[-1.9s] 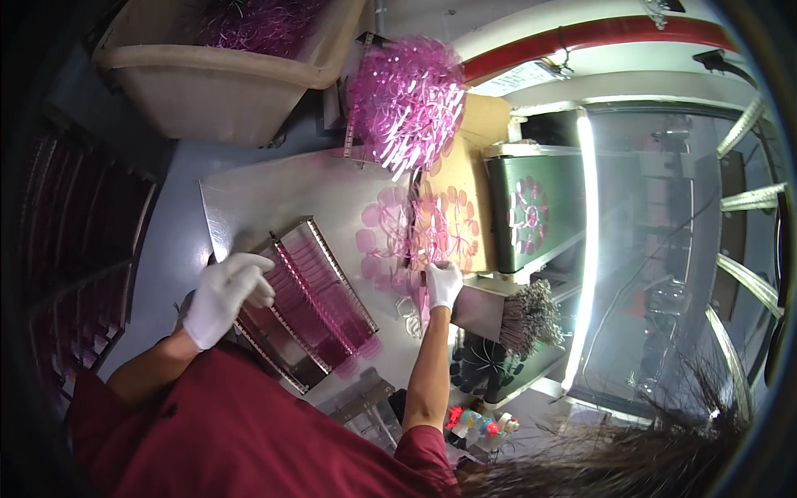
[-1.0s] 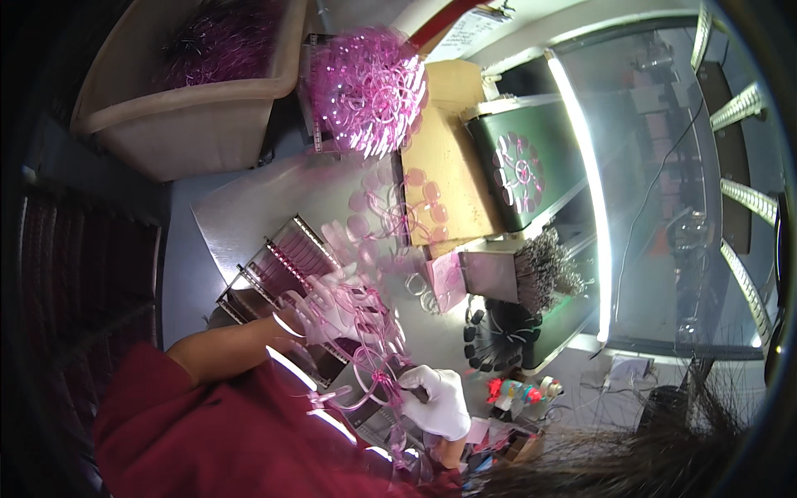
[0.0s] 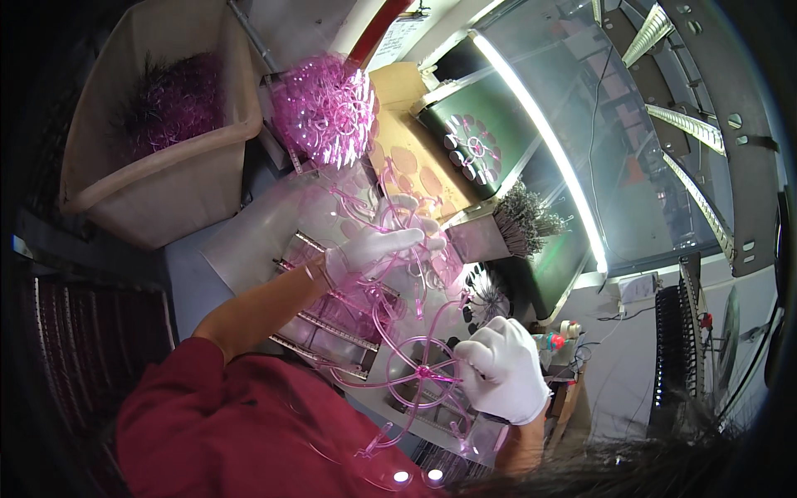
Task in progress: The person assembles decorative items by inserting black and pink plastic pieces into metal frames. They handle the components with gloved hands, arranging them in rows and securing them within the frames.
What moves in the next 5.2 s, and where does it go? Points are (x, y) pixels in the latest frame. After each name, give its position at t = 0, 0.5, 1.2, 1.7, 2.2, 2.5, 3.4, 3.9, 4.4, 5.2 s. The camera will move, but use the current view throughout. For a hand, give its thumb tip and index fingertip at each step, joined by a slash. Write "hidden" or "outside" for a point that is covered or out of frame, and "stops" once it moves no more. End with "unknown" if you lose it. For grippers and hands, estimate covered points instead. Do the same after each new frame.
pink plastic lens wheel: (423, 372) (440, 379) (453, 370) (463, 320) (418, 297) (440, 299) (335, 346) (318, 396) (296, 387) (310, 379)
pink plastic lens wheel: (385, 237) (370, 205) (347, 210) (410, 285) (422, 303) (440, 299) (335, 346) (318, 396) (296, 387) (310, 379)
stack of pink lenses: hidden hidden hidden hidden hidden hidden (395, 397) (425, 408) (434, 430) (392, 416)
left hand: (409, 231)/(417, 203) (375, 198)/(372, 165) (361, 217)/(353, 165) (412, 309)/(423, 226) (430, 323)/(438, 259) (445, 317)/(440, 256) (332, 381)/(341, 321) (346, 388)/(350, 403) (304, 423)/(336, 409) (328, 387)/(365, 381)
right hand: (463, 360)/(459, 354) (482, 376)/(475, 363) (496, 370)/(493, 361) (474, 339)/(493, 308) (468, 345)/(481, 328) (462, 362)/(419, 334) (403, 359)/(390, 335) (422, 387)/(415, 370) (419, 405)/(419, 391) (408, 420)/(396, 406)

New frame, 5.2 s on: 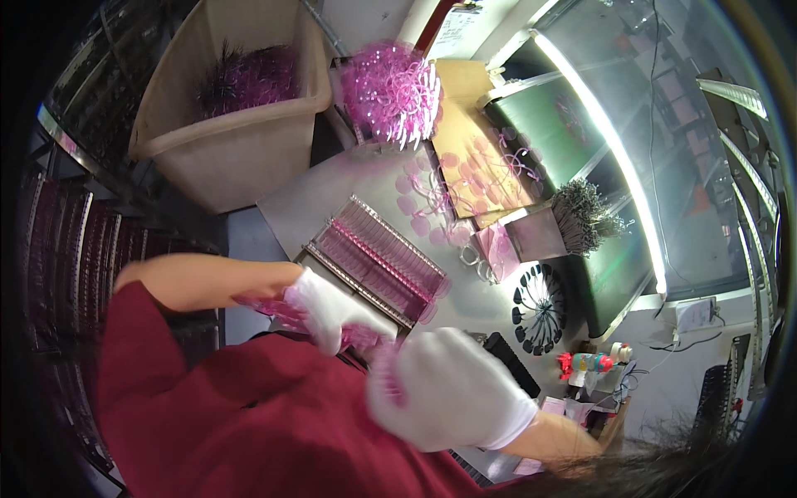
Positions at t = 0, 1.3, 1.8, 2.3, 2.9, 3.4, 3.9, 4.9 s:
stack of pink lenses: (391, 377) (383, 323) (337, 308) (315, 303) (302, 291) (288, 257) (335, 307) (347, 303)
left hand: (342, 339)/(384, 344) (376, 368)/(395, 325) (328, 342)/(356, 307) (262, 281)/(278, 265) (283, 275)/(295, 271) (293, 261)/(296, 258) (316, 360)/(339, 268) (291, 303)/(326, 284)
right hand: (410, 389)/(397, 365) (386, 352)/(380, 313) (303, 343)/(318, 305) (302, 317)/(317, 284) (286, 304)/(293, 279) (316, 313)/(345, 276) (289, 353)/(302, 317) (339, 314)/(349, 293)

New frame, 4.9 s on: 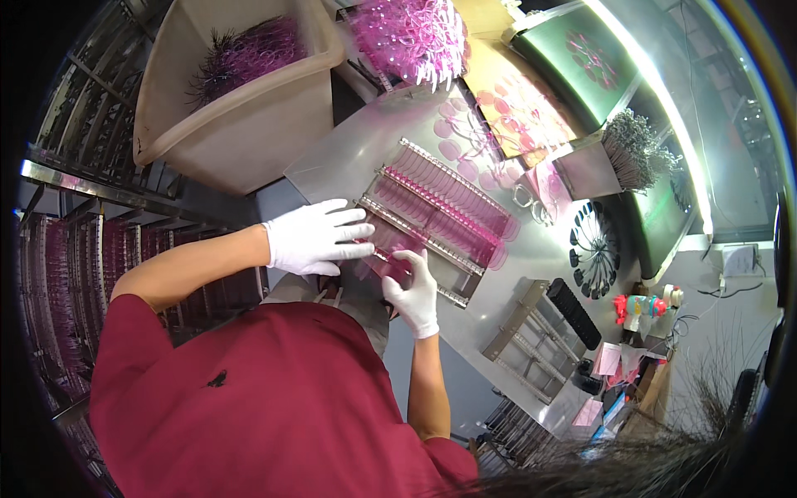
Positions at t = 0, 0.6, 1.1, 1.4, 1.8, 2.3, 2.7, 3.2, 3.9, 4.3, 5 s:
pink plastic lens wheel: (471, 138) (471, 138) (471, 138) (471, 138) (483, 144) (531, 116) (524, 114) (425, 221) (399, 257) (313, 267) (314, 381)
pink plastic lens wheel: (517, 116) (517, 116) (517, 116) (517, 116) (517, 116) (531, 117) (524, 115) (433, 228) (398, 246) (313, 267) (314, 378)
stack of pink lenses: hidden hidden hidden hidden hidden hidden hidden hidden hidden (487, 399) (485, 366)
left hand: (339, 276)/(375, 248) (349, 280)/(380, 242) (388, 314)/(425, 292) (376, 315)/(411, 297) (380, 308)/(407, 278) (379, 301)/(398, 264) (440, 238)/(452, 205) (416, 247)/(457, 196) (405, 273)/(405, 191) (287, 321)/(296, 250) (278, 389)/(317, 389)
right hand: (392, 278)/(400, 254) (390, 300)/(405, 262) (542, 187)/(542, 184) (542, 131)/(540, 134) (513, 156)/(515, 155) (535, 134)/(543, 139) (526, 139)/(542, 134) (452, 289)/(464, 254) (532, 347)/(495, 278) (462, 371)/(456, 371) (495, 401)/(439, 321)

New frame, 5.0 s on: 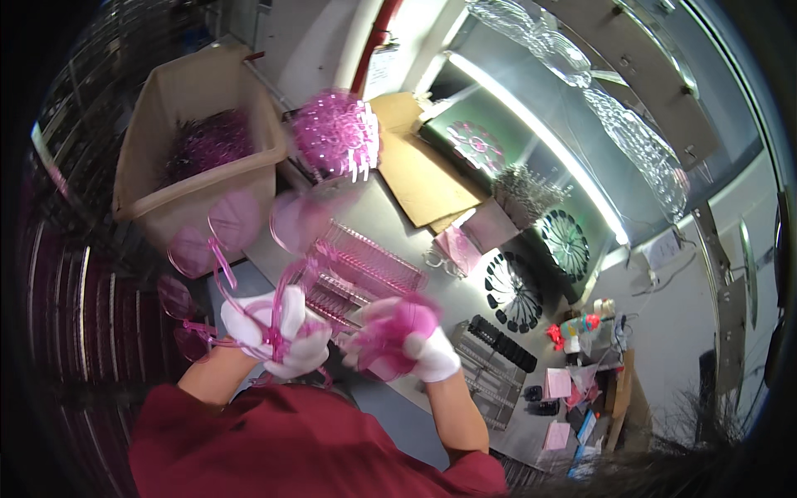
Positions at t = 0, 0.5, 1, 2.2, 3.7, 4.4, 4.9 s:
pink plastic lens wheel: (273, 336) (256, 330) (263, 346) hidden hidden hidden hidden
pink plastic lens wheel: (273, 336) (239, 311) (234, 321) hidden hidden hidden hidden
stack of pink lenses: (394, 336) (381, 329) (356, 332) (322, 342) (349, 335) (276, 312) (273, 318)
left hand: (248, 339)/(275, 340) (258, 379)/(272, 367) (277, 368)/(308, 369) (303, 304)/(311, 215) (340, 343)/(353, 329) (290, 309)/(294, 307) (287, 312)/(292, 310)
right hand: (401, 348)/(359, 317) (370, 371)/(343, 321) (349, 377)/(335, 322) (326, 353)/(332, 326) (352, 371)/(350, 348) (339, 343)/(348, 321) (334, 348)/(342, 327)

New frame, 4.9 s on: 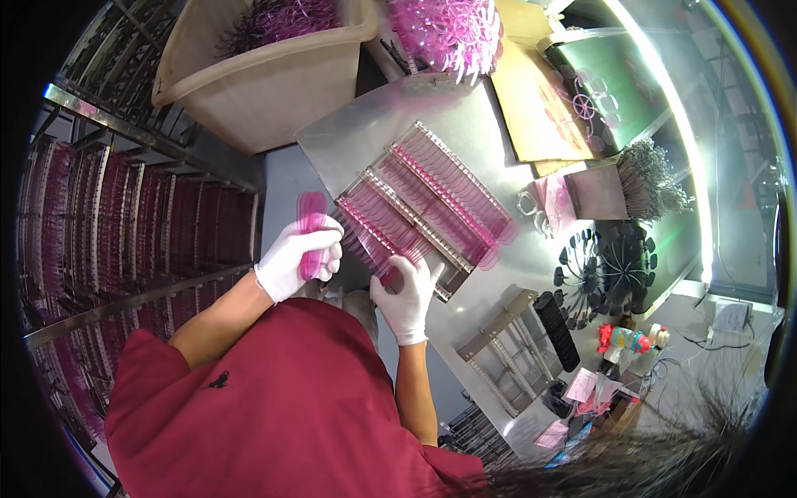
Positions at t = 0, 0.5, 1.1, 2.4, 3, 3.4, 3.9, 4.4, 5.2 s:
metal rack of pink lenses: (421, 209) (425, 219) (431, 226) (434, 216) (402, 185) (419, 210) (426, 217) (444, 212) (479, 219)
stack of pink lenses: (311, 237) (368, 264) (444, 290) hidden hidden hidden hidden hidden hidden
thin metal rod: hidden hidden hidden hidden hidden (646, 158) (665, 172) (347, 92) (348, 122)
left hand: (331, 233)/(337, 231) (385, 305)/(391, 260) (407, 294)/(441, 266) (598, 206)/(602, 193) (649, 161)/(647, 158) (644, 152)/(643, 148) (670, 146)/(666, 143) outside (310, 31)/(315, 36)
right hand: (379, 278)/(396, 258) (408, 313)/(438, 278) (431, 302)/(445, 282) (410, 310)/(429, 270) (446, 310)/(465, 290) (427, 285)/(445, 273) (432, 279)/(445, 270) (481, 286)/(484, 279) (509, 288)/(520, 278)

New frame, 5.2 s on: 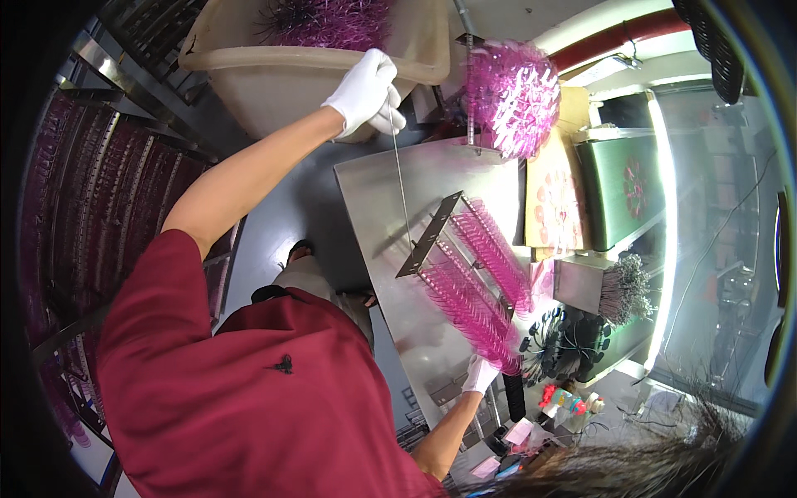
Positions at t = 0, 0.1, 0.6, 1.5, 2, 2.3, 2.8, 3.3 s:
metal rack of pink lenses: (468, 276) (467, 273) (473, 278) (470, 274) (476, 273) (463, 272) (430, 279) (432, 279)
thin metal rod: (401, 184) (395, 183) (405, 191) (395, 233) (423, 259) (406, 253) (365, 247) (370, 248)
left hand: (394, 68)/(395, 73) (392, 67)/(393, 72) (394, 89)/(393, 93) (390, 203)/(381, 215) (417, 242)/(394, 263) (401, 228)/(394, 244) (366, 225)/(365, 232) (372, 228)/(373, 238)
right hand: (481, 343)/(491, 335) (480, 343)/(490, 337) (483, 347)/(490, 341) (488, 341)/(495, 336) (486, 340)/(488, 338) (472, 342)/(474, 334) (449, 357)/(467, 340) (441, 347)/(463, 327)

